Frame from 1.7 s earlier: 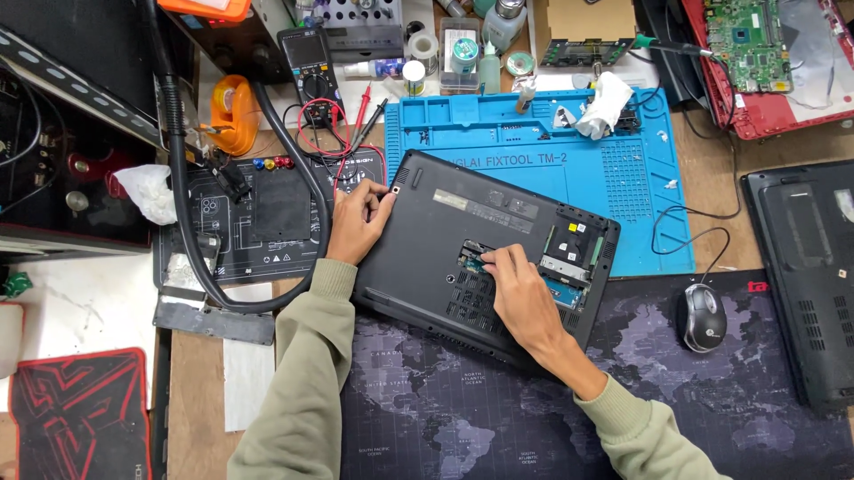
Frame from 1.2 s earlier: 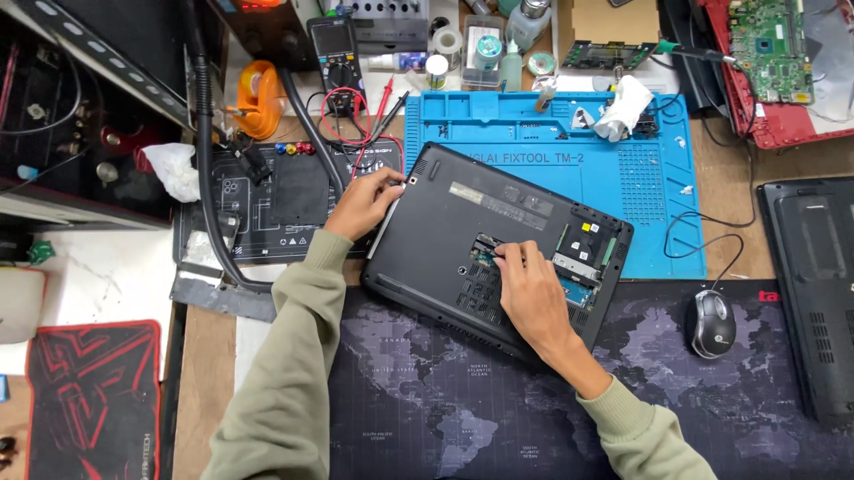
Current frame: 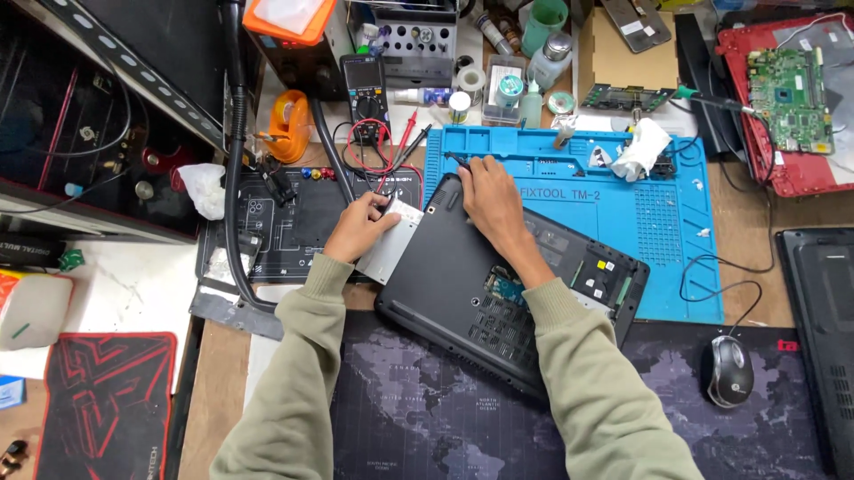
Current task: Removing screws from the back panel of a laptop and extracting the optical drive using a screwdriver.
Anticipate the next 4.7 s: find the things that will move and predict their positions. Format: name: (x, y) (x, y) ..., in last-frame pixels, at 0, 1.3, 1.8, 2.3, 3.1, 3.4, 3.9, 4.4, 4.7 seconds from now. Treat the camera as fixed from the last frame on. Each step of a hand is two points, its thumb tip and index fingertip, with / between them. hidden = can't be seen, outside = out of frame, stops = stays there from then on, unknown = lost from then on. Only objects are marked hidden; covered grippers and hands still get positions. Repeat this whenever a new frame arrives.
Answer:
silver optical drive with yellow label: (388, 240) (441, 241) (429, 236) (425, 228) (445, 234) (239, 150) (332, 221) (361, 238) (370, 244)
thin black pry tool: (460, 161) (553, 110) (538, 112) (538, 112) (541, 111) (528, 117) (485, 135) (456, 165) (461, 169)
left hand: (397, 218)/(386, 204) (407, 236)/(413, 194) (403, 224)/(405, 189) (399, 219)/(402, 186) (434, 257)/(420, 285) (167, 182)/(134, 181) (294, 215)/(306, 234) (329, 233)/(342, 242) (341, 235)/(356, 242)
right hand: (459, 169)/(468, 175) (548, 119)/(550, 156) (530, 127)/(556, 154) (527, 124)/(551, 150) (535, 122)/(558, 152) (523, 126)/(544, 159) (483, 143)/(493, 162) (458, 171)/(469, 189) (452, 186)/(463, 201)

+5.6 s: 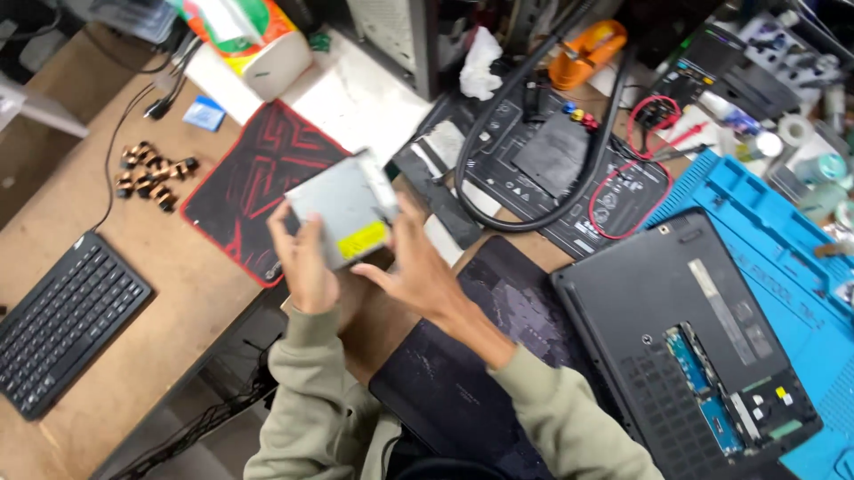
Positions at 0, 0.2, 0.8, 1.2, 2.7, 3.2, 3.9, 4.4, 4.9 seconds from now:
silver optical drive with yellow label: (343, 211) (274, 211) (250, 196) (245, 201) stops
thin black pry tool: (375, 222) (304, 223) (287, 198) (391, 168) hidden hidden (462, 167) (628, 218) (825, 278)
black L-shaped cover panel with foil: (434, 180) (434, 180) (434, 180) (433, 151) (356, 139) (335, 101) stops
left hand: (316, 212)/(289, 194) (247, 220)/(219, 210) (257, 207)/(209, 190) (296, 184)/(282, 159) (346, 142)/(323, 143) (340, 155)/(315, 134) (383, 149)/(390, 129) (633, 188)/(650, 191) (671, 180)/(686, 189)
right hand: (350, 268)/(391, 241) (308, 257)/(318, 240) (296, 227)/(295, 197) (398, 193)/(409, 181) (366, 209)/(395, 201) (360, 171)/(372, 151) (475, 184)/(474, 183) (733, 268)/(702, 244) (799, 270)/(798, 259)

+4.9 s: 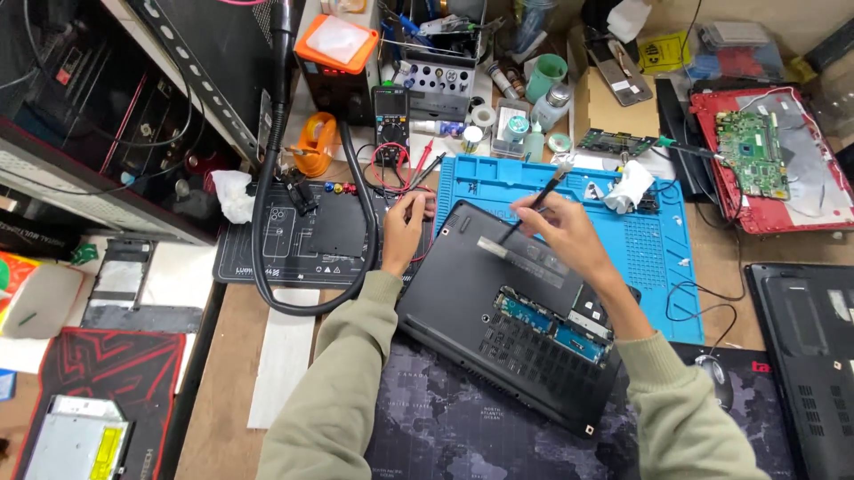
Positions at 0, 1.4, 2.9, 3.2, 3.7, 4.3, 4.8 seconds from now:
thin black pry tool: (531, 208) (406, 44) hidden hidden hidden hidden hidden
dark precision screwdriver: hidden hidden (500, 186) (441, 270) (404, 299) (571, 243) (574, 241)
left hand: (420, 197)/(435, 196) (415, 195)/(428, 193) (412, 204)/(425, 200) (391, 271)/(405, 266) (384, 307)/(391, 290) (431, 348)/(412, 293) (429, 338)/(411, 297)
right hand: (513, 213)/(513, 204) (409, 109)/(418, 53) (482, 192)/(503, 171) (435, 276)/(463, 248) (406, 302)/(412, 282) (556, 246)/(566, 242) (542, 251)/(570, 257)

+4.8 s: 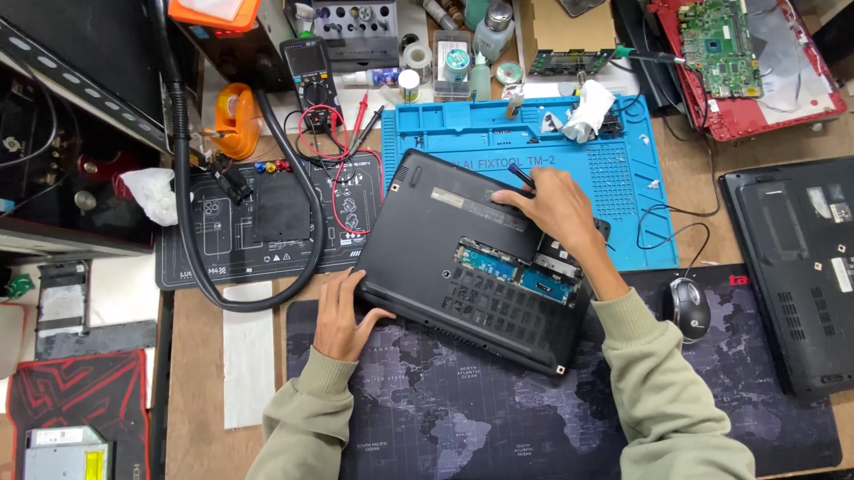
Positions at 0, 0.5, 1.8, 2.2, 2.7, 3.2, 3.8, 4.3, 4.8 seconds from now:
black laptop with open service bay: (480, 260) (444, 232) stops
dark precision screwdriver: (528, 183) (481, 150) (395, 299) (393, 299) (382, 303) (382, 298) (386, 300) (386, 304) (389, 293)
left hand: (394, 309)/(365, 272) (366, 291)/(333, 262) (415, 305)/(401, 288) (414, 308)/(402, 289) (410, 304)/(403, 284) (408, 301)/(400, 292) (405, 301)/(404, 295) (406, 305)/(401, 299) (413, 306)/(402, 283)
right hand: (496, 199)/(528, 200) (454, 170)/(485, 167) (403, 309)/(411, 307) (397, 309)/(394, 302) (384, 309)/(379, 299) (394, 308)/(384, 304) (397, 310)/(394, 304) (387, 325)/(393, 314) (399, 301)/(395, 294)

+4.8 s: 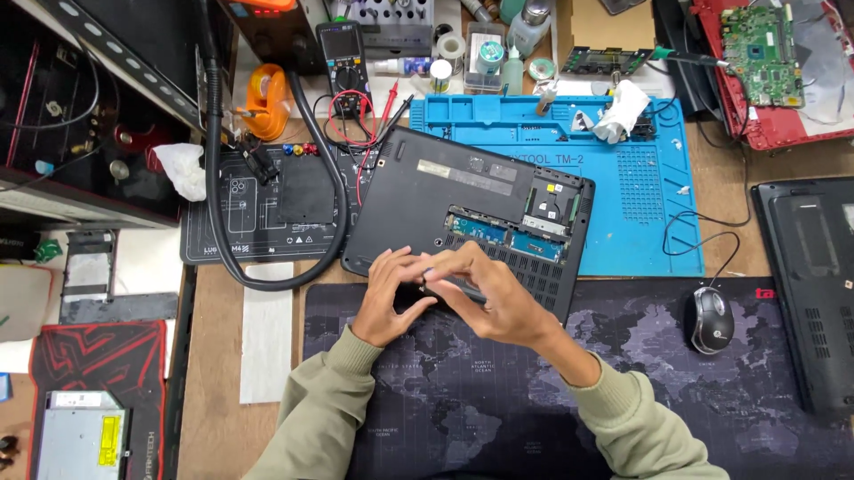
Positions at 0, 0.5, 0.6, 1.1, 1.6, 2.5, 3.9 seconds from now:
dark precision screwdriver: (423, 280) (417, 286) (420, 283) (420, 284) (419, 290) (408, 293) (408, 295)
right hand: (432, 289)/(429, 281) (423, 293)/(424, 286) (421, 295)/(420, 283) (425, 296)/(419, 290) (427, 305)/(426, 300) (419, 308)/(411, 302) (424, 307)/(418, 297)

